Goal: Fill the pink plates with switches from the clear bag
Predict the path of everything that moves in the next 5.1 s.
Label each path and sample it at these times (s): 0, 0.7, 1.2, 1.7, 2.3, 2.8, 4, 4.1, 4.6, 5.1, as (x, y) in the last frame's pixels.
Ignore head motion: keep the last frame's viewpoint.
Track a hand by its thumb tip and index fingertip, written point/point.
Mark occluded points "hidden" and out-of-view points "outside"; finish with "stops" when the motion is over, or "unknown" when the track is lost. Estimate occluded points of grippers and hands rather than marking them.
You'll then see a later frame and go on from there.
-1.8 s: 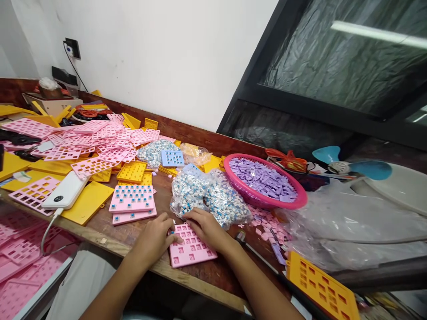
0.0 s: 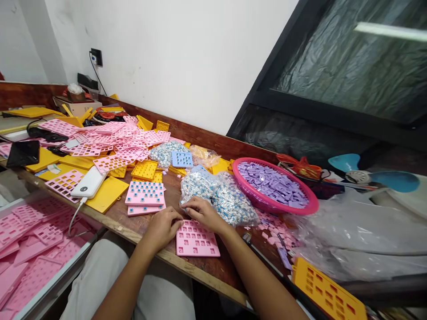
left hand: (183, 222)/(185, 223) (183, 223)/(184, 224) (183, 224)/(184, 225) (192, 211)/(194, 206) (199, 196)/(195, 185) (188, 197)/(188, 190) (199, 203)/(200, 193) (198, 203)/(198, 194) (187, 212)/(194, 210) (188, 214)/(192, 216)
right hand: (187, 210)/(181, 209) (189, 224)/(186, 224) (189, 226)/(185, 226) (209, 215)/(211, 200) (207, 216)/(211, 194) (213, 209)/(208, 204) (214, 209)/(210, 199) (216, 210)/(211, 200) (206, 223)/(200, 218) (206, 226)/(200, 224)

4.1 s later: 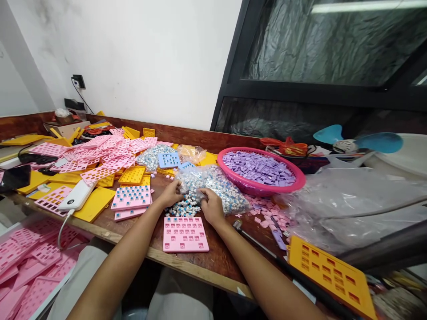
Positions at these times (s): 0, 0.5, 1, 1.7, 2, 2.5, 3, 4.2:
left hand: (185, 198)/(184, 189) (174, 207)/(180, 204) (171, 208)/(176, 209) (170, 223)/(169, 224) (171, 224)/(168, 225) (162, 212)/(169, 211) (164, 216)/(171, 218) (175, 227)/(174, 229)
right hand: (203, 201)/(196, 193) (192, 215)/(185, 211) (191, 217)/(184, 216) (179, 220)/(178, 222) (178, 221)/(179, 222) (182, 215)/(169, 213) (182, 214)/(180, 214) (187, 223)/(185, 222)

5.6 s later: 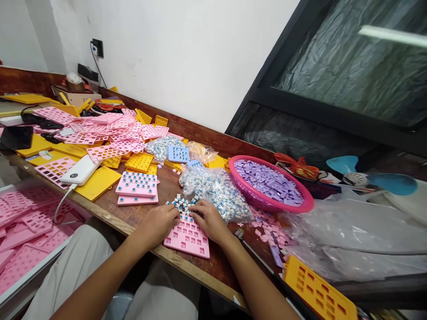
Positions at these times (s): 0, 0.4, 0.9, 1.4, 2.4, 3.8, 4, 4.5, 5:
left hand: (178, 220)/(177, 222) (178, 221)/(176, 224) (179, 221)/(180, 222) (179, 221)/(177, 225) (170, 212)/(173, 213) (186, 226)/(188, 226) stops
right hand: (191, 213)/(187, 211) (196, 223)/(195, 221) (195, 222)/(195, 223) (199, 212)/(196, 207) (203, 229)/(201, 228) (206, 230)/(203, 231) (206, 230)/(203, 232) (205, 232)/(206, 230) (204, 231)/(207, 229)

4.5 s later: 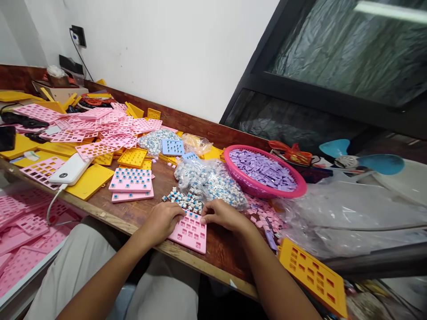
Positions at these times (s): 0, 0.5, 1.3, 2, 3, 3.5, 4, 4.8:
pink plate with square holes: (187, 230) (188, 230) (187, 230) (185, 231) (184, 231) (182, 227) (181, 230) (178, 226)
left hand: (181, 215)/(187, 220) (183, 216)/(186, 218) (179, 213)/(181, 216) (179, 221)/(181, 222) (163, 204)/(170, 204) (169, 211)/(171, 209) (173, 227)/(169, 218) (163, 217)/(165, 221)
right hand: (202, 222)/(203, 221) (201, 222)/(204, 219) (203, 216)/(198, 212) (188, 220)/(184, 222) (186, 220)/(184, 222) (182, 216)/(182, 216) (186, 202)/(181, 196) (185, 213)/(183, 214)

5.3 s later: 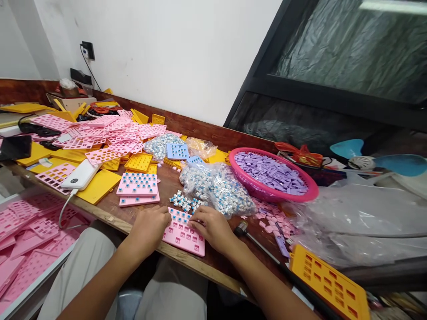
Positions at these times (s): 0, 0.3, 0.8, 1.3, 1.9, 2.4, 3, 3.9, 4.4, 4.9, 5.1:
left hand: (166, 219)/(166, 228) (169, 220)/(170, 225) (167, 206)/(179, 201) (171, 209)/(176, 210) (174, 221)/(179, 228) (179, 224)/(180, 226) (176, 219)/(177, 223) (166, 202)/(174, 199) (167, 201)/(172, 203) (182, 219)/(182, 220) (181, 222)/(181, 222)
right hand: (189, 223)/(189, 225) (188, 224)/(191, 225) (189, 223)/(193, 224) (199, 211)/(194, 210) (200, 212)/(195, 211) (202, 209)/(199, 208) (195, 217)/(191, 217) (195, 218)/(194, 219) (195, 218)/(193, 219) (196, 215)/(195, 217) (204, 209)/(197, 206)

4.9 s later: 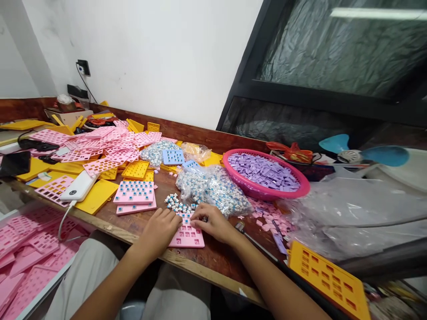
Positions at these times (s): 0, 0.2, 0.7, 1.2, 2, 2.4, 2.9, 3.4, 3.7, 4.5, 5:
pink plate with square holes: (183, 230) (183, 228) (182, 227) (181, 228) (179, 228) (179, 228) (179, 227) (178, 231) stops
left hand: (178, 222)/(178, 223) (177, 226)/(177, 225) (179, 224)/(179, 224) (178, 224)/(179, 224) (166, 209)/(176, 207) (165, 208)/(172, 208) (166, 204)/(170, 208) (178, 227)/(180, 226) (176, 226)/(178, 227) (176, 227)/(177, 228) (175, 230)/(177, 230)
right hand: (192, 218)/(191, 219) (199, 210)/(192, 209) (198, 214)/(193, 211) (198, 214)/(194, 213) (192, 219)/(192, 221) (195, 221)/(192, 221) (194, 221)/(192, 220) (192, 221)/(192, 224) (195, 209)/(189, 205) (182, 230)/(183, 225) (183, 230)/(181, 231)

